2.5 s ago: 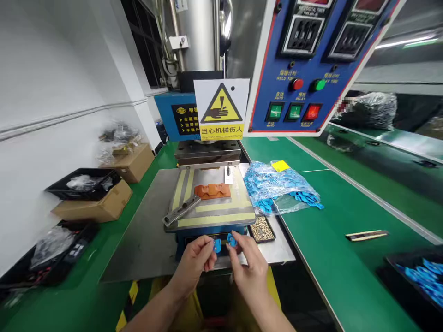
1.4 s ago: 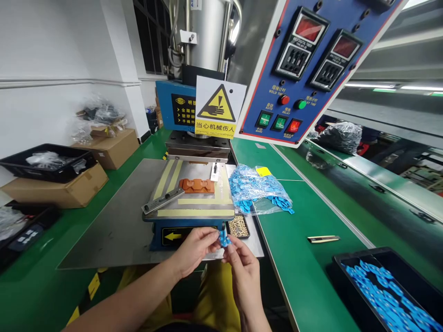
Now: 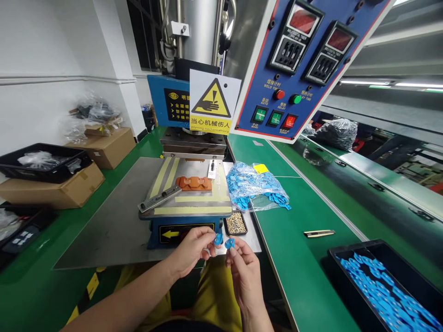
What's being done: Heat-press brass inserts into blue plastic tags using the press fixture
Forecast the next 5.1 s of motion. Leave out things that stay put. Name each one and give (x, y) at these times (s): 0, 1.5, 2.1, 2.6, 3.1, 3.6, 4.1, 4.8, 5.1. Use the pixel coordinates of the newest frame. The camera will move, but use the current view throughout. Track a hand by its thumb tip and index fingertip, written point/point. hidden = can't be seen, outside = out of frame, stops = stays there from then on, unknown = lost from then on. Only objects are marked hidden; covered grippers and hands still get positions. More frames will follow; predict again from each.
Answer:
blue plastic tag: (219, 239) (215, 247) (214, 247) (214, 249) (215, 249) (213, 249) (215, 250) (224, 249) (225, 249)
blue plastic tag: (230, 243) (227, 245) (225, 246) (225, 248) (225, 249) (225, 251) (226, 251) (233, 254) (234, 253)
left hand: (219, 234)/(216, 244) (213, 244)/(210, 249) (212, 245)/(209, 250) (213, 246)/(209, 251) (214, 246)/(209, 251) (212, 246)/(208, 252) (215, 244)/(209, 252) (225, 245)/(226, 254) (228, 246)/(227, 255)
right hand: (232, 247)/(230, 238) (229, 250)/(228, 239) (228, 251)/(225, 240) (227, 251)/(225, 241) (228, 252)/(226, 243) (228, 252)/(224, 244) (229, 255)/(225, 246) (239, 257)/(231, 247) (239, 254)/(230, 249)

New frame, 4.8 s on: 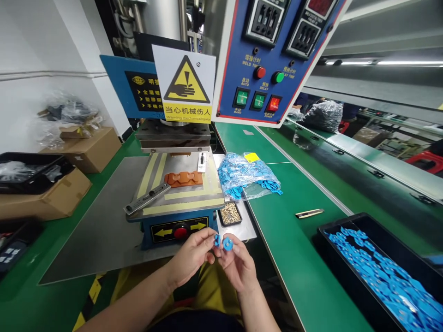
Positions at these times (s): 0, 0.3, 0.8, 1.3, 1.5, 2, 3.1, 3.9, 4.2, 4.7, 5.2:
blue plastic tag: (217, 241) (219, 240) (221, 241) (223, 244) (223, 246) (228, 258) (249, 290) (251, 283) (243, 274) (246, 280) (245, 279)
blue plastic tag: (228, 243) (228, 242) (228, 242) (230, 246) (230, 248) (234, 255) (250, 273) (250, 267) (245, 259) (247, 261) (247, 263)
left hand: (219, 237)/(220, 245) (221, 237)/(221, 245) (223, 238)/(223, 247) (224, 241)/(225, 252) (224, 242)/(226, 253) (227, 252)/(230, 263) (245, 285)/(249, 292) (246, 282)/(253, 285) (239, 271)/(245, 271) (240, 276)/(249, 278) (239, 276)/(244, 280)
right hand: (233, 246)/(225, 238) (233, 243)/(224, 239) (233, 242)/(227, 242) (234, 245)/(226, 243) (235, 246)/(226, 244) (240, 253)/(229, 251) (254, 267)/(242, 273) (254, 259)/(242, 264) (253, 255)/(239, 254) (253, 265)/(241, 256) (248, 267)/(243, 258)

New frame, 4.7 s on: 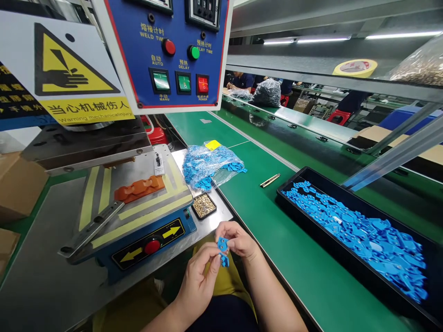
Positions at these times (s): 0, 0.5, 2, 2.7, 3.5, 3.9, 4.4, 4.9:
blue plastic tag: (224, 260) (224, 259) (240, 254) (320, 251) hidden hidden hidden hidden
blue plastic tag: (223, 243) (223, 245) (234, 238) (304, 234) hidden hidden hidden hidden
left hand: (219, 259)/(227, 258) (218, 259)/(223, 261) (235, 251)/(239, 256) (314, 247)/(316, 256) (315, 195)/(311, 201) (284, 189)/(287, 190) (209, 188)/(212, 186) (207, 182)/(209, 183)
right hand: (227, 244)/(217, 241) (223, 248)/(219, 243) (239, 236)/(228, 236) (311, 232)/(296, 230) (335, 207)/(334, 207) (312, 196)/(304, 193) (230, 180)/(225, 178) (233, 182)/(229, 182)

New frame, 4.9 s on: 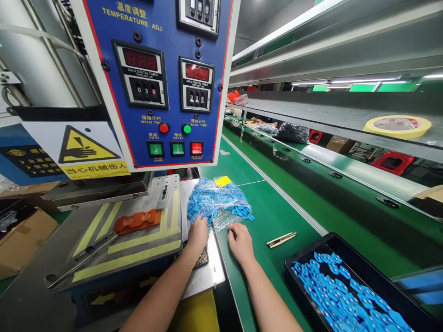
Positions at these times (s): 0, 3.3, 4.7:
blue plastic tag: hidden (86, 264) (125, 216)
left hand: (204, 224)/(208, 225) (85, 266)/(103, 251) (124, 216)/(131, 216)
right hand: (232, 232)/(227, 231) (143, 215)/(139, 213) (141, 213)/(138, 211)

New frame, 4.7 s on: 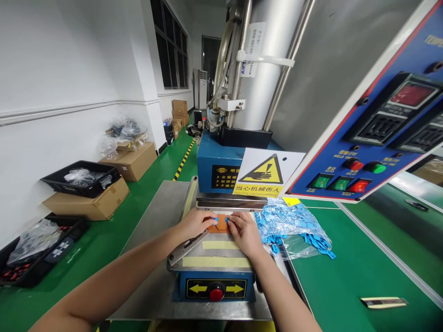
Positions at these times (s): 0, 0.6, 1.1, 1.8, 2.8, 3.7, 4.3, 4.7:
left hand: (217, 220)/(219, 221) (216, 222)/(219, 219) (215, 221)/(218, 220) (204, 263)/(213, 259) (201, 296)/(212, 292) (207, 311)/(217, 307) (209, 313)/(219, 313) (231, 283)/(242, 278)
right hand: (231, 222)/(226, 218) (232, 221)/(226, 215) (235, 223)/(224, 218) (273, 275)/(267, 266) (267, 272)/(261, 264) (266, 272)/(261, 262) (268, 269)/(264, 267) (277, 258)/(279, 257)

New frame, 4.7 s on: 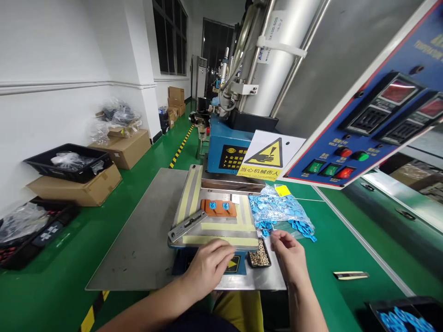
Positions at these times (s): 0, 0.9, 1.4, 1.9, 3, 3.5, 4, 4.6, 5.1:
left hand: (229, 255)/(238, 251) (223, 235)/(231, 233) (223, 236)/(230, 233) (217, 237)/(223, 233) (213, 201)/(217, 205) (211, 202)/(218, 204) (209, 201)/(214, 202) (250, 277)/(254, 280) (264, 263)/(265, 260)
right hand: (269, 237)/(270, 237) (229, 235)/(227, 232) (230, 235)/(227, 236) (232, 233)/(232, 232) (230, 206)/(226, 204) (229, 207)/(224, 204) (233, 212)/(224, 207) (268, 238)/(264, 233) (263, 252)/(259, 254)

